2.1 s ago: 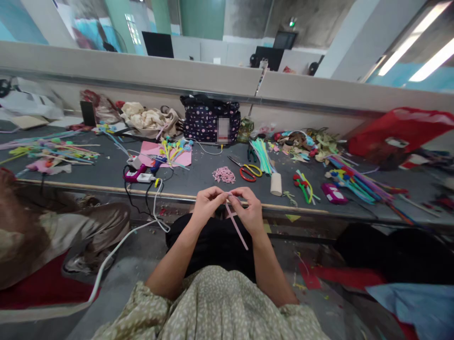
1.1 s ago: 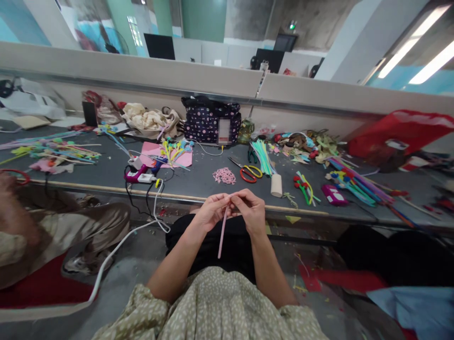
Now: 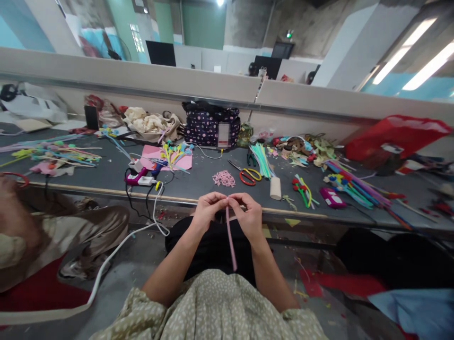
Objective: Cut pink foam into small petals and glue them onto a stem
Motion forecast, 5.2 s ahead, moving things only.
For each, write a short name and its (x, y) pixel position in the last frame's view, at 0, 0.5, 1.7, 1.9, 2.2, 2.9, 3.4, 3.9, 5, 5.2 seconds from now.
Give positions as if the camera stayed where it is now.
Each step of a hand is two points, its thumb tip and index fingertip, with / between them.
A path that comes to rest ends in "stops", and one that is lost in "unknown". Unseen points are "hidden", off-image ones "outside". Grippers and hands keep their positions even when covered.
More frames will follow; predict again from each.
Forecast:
pink pipe cleaner stem: (230, 233) (211, 228) (220, 223) (216, 229) (207, 228) (211, 229) (214, 231) (215, 227) (212, 229) (214, 231)
left hand: (229, 201)/(227, 200) (226, 199)/(226, 201) (228, 199)/(227, 202) (226, 198)/(224, 203) (226, 204)/(222, 208) stops

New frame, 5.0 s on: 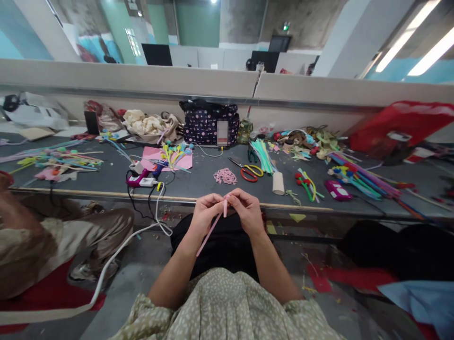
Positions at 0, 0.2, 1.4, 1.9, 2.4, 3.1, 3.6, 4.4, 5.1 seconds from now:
pink pipe cleaner stem: (214, 226) (216, 228) (220, 229) (222, 230) (216, 231) (220, 234) (228, 202) stops
right hand: (229, 197)/(225, 199) (230, 198)/(227, 201) (230, 199)/(229, 199) (232, 200)/(232, 202) (231, 203)/(230, 204) (231, 206)/(229, 204) (232, 200)/(231, 200) stops

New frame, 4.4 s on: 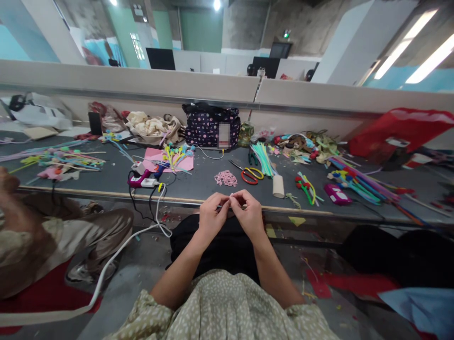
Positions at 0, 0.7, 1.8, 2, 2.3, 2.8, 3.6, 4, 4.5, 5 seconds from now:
pink pipe cleaner stem: (229, 199) (230, 201) (219, 222) (220, 221) (221, 223) (220, 219) (236, 219) (239, 220) (229, 203) (228, 202)

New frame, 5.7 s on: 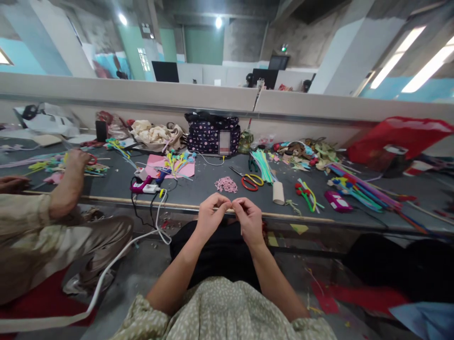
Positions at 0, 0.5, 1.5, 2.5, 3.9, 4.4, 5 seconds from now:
pink pipe cleaner stem: (228, 210) (230, 210) (230, 211) (229, 211) (233, 216) (232, 219) (234, 221)
left hand: (231, 203)/(229, 207) (229, 202)/(226, 209) (227, 212)/(228, 218) (229, 209)/(226, 216) (232, 215)/(229, 221) (231, 221)/(230, 227) (230, 215)/(227, 225)
right hand: (235, 203)/(235, 207) (234, 209)/(228, 209) (230, 210)/(231, 215) (234, 213)/(230, 215) (236, 218)/(233, 219) (234, 219)/(234, 222) (235, 228)/(227, 224)

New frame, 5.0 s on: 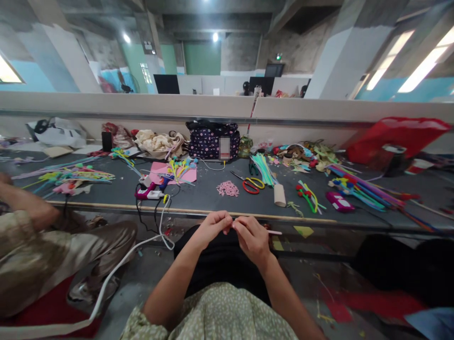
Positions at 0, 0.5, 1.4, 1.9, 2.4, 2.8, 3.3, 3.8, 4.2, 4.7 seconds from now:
pink pipe cleaner stem: (237, 223) (235, 224) (246, 236) (236, 222) (247, 238) (239, 225) (236, 224) (235, 221) (238, 225) (242, 230)
right hand: (238, 230)/(230, 227) (236, 231)/(228, 228) (238, 224)/(240, 227) (238, 225)/(236, 225) (239, 223)/(240, 227) (238, 230)/(232, 227) (237, 225)/(238, 227) (237, 223)/(236, 225) (237, 228)/(233, 228) (239, 223)/(240, 227)

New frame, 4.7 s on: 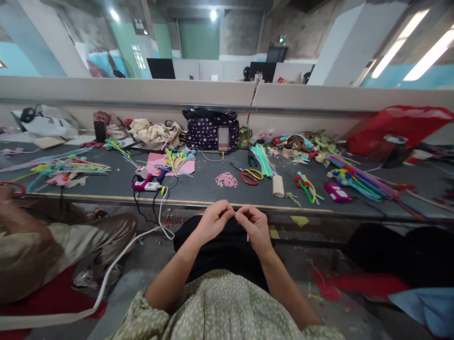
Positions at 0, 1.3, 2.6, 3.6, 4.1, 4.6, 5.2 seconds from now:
pink pipe cleaner stem: (240, 221) (234, 208) (232, 208) (219, 194) (210, 185) (223, 162) (218, 170)
left hand: (235, 211)/(232, 218) (232, 204)/(229, 212) (225, 195)/(228, 202) (208, 171)/(208, 170) (209, 162)/(209, 161) (227, 158)/(227, 159) (228, 158)/(226, 164)
right hand: (237, 214)/(238, 218) (236, 211)/(233, 211) (238, 203)/(236, 201) (230, 215)/(231, 218) (230, 184)/(230, 188) (226, 159)/(226, 162) (230, 158)/(228, 161)

